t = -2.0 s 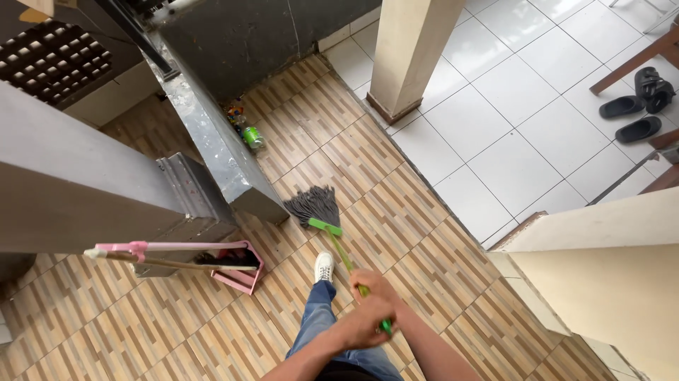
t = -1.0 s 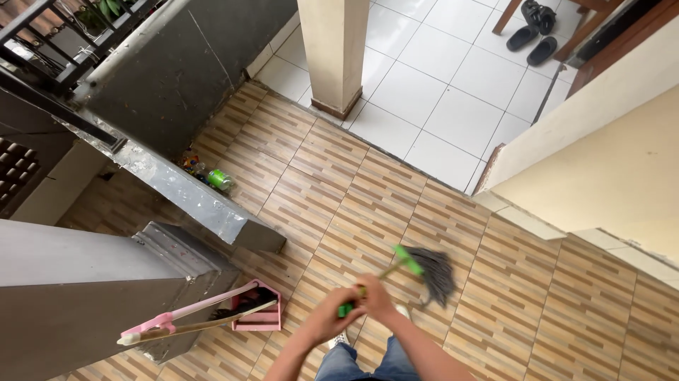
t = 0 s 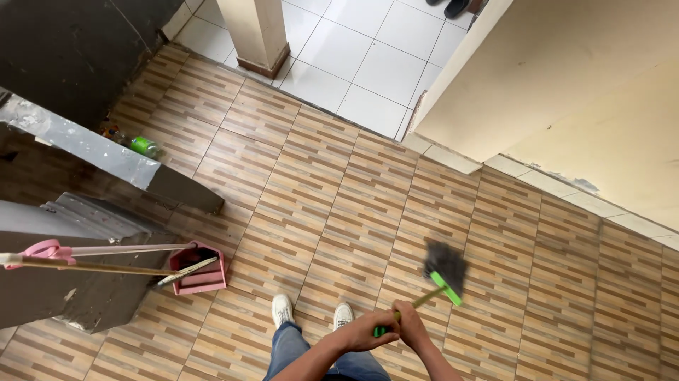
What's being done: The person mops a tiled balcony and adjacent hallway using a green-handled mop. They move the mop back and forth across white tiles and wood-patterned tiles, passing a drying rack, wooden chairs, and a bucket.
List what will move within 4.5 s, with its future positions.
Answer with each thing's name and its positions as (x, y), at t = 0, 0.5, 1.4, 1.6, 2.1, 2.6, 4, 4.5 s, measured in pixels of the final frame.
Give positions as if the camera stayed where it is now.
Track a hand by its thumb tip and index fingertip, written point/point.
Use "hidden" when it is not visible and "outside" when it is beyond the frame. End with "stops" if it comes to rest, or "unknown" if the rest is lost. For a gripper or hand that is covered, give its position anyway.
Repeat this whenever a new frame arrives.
green-handled mop with gray strings: (433, 293) (337, 274) (392, 351) outside (284, 372) outside outside outside
left hand: (397, 337)/(397, 334) (292, 347)/(287, 347) outside outside outside outside outside outside
right hand: (386, 308)/(394, 316) (293, 308)/(299, 312) (351, 378)/outside outside outside outside outside outside

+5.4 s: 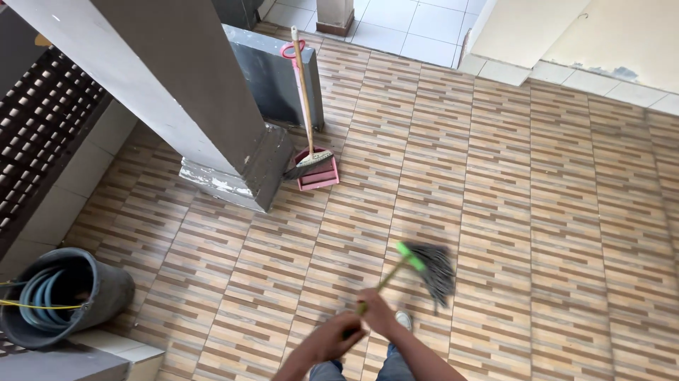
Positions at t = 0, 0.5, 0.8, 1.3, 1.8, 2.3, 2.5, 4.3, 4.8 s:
green-handled mop with gray strings: (397, 269) (290, 291) (375, 320) (441, 368) (200, 334) (154, 336) (180, 340) (32, 216) (91, 134)
left hand: (366, 333)/(358, 335) (305, 377)/(291, 380) outside outside outside outside outside unknown
right hand: (356, 306)/(364, 312) (284, 340)/(288, 343) (358, 359)/(361, 361) (410, 373)/outside (219, 367)/(217, 345) (229, 378)/(231, 379) (255, 369)/(259, 369) (86, 230)/(85, 221) (107, 187)/(121, 173)

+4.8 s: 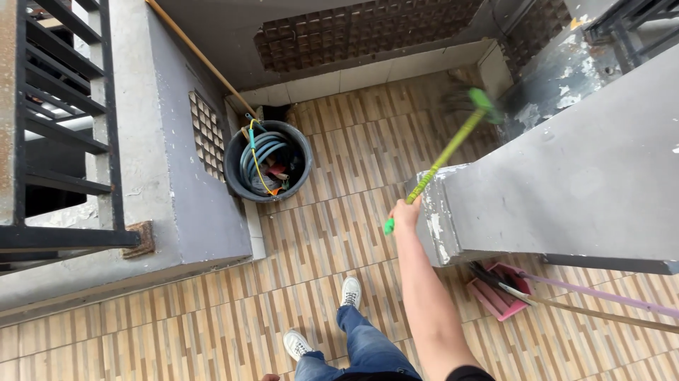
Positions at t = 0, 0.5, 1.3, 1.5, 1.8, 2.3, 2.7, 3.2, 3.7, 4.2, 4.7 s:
green-handled mop with gray strings: (448, 151) (384, 191) outside outside outside outside (324, 307) outside outside outside (322, 325)
right hand: (403, 203)/(420, 196) (375, 249)/(377, 234) outside outside outside outside outside/(307, 364) outside outside outside (284, 337)/(281, 346)

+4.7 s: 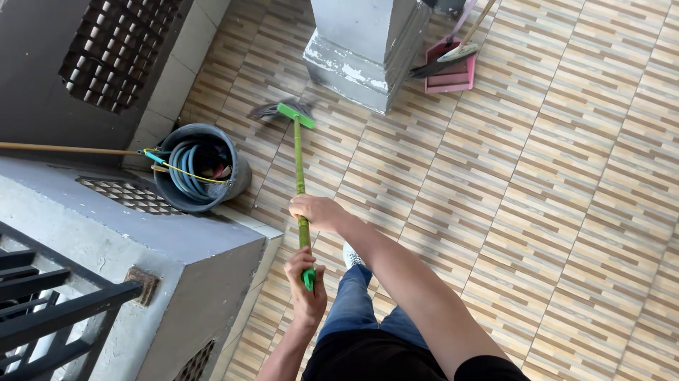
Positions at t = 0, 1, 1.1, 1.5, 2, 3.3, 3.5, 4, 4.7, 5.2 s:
green-handled mop with gray strings: (299, 167) (587, 282) (554, 273) (346, 232) (397, 253) (311, 333) (352, 354) outside outside outside
left hand: (322, 268)/(314, 265) (546, 291)/(536, 288) (510, 286)/(500, 282) (342, 311)/(336, 310) (402, 346)/(402, 347) outside outside outside outside outside
right hand: (303, 216)/(304, 220) (520, 269)/(525, 263) (491, 265)/(495, 257) (328, 273)/(331, 273) (383, 302)/(387, 303) (296, 366)/(297, 375) outside outside outside outside

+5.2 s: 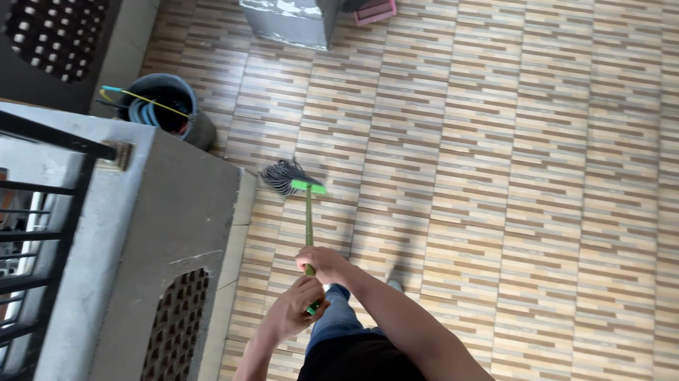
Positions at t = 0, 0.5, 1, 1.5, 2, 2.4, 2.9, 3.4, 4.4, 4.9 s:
green-handled mop with gray strings: (309, 215) (513, 266) (456, 263) (275, 305) (414, 322) (533, 337) (422, 340) outside outside outside
left hand: (329, 303)/(317, 308) (488, 342)/(485, 339) (408, 339)/(405, 336) outside outside outside outside outside outside outside
right hand: (311, 267)/(311, 270) (470, 305)/(468, 304) (403, 299)/(401, 293) (267, 358)/(264, 362) (386, 352)/(392, 357) (499, 358)/(500, 358) (365, 368)/(363, 363) outside outside outside

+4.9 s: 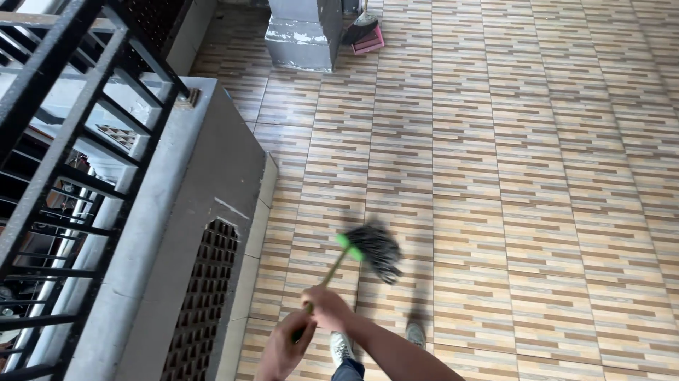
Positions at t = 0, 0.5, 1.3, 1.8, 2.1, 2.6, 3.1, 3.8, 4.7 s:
green-handled mop with gray strings: (337, 262) (319, 275) (551, 362) (304, 361) (248, 369) (442, 380) outside outside outside
left hand: (317, 325)/(316, 329) (317, 350)/(315, 352) outside outside outside outside outside outside outside
right hand: (310, 312)/(309, 312) (306, 329)/(306, 328) (492, 363)/(494, 363) outside outside outside outside outside outside

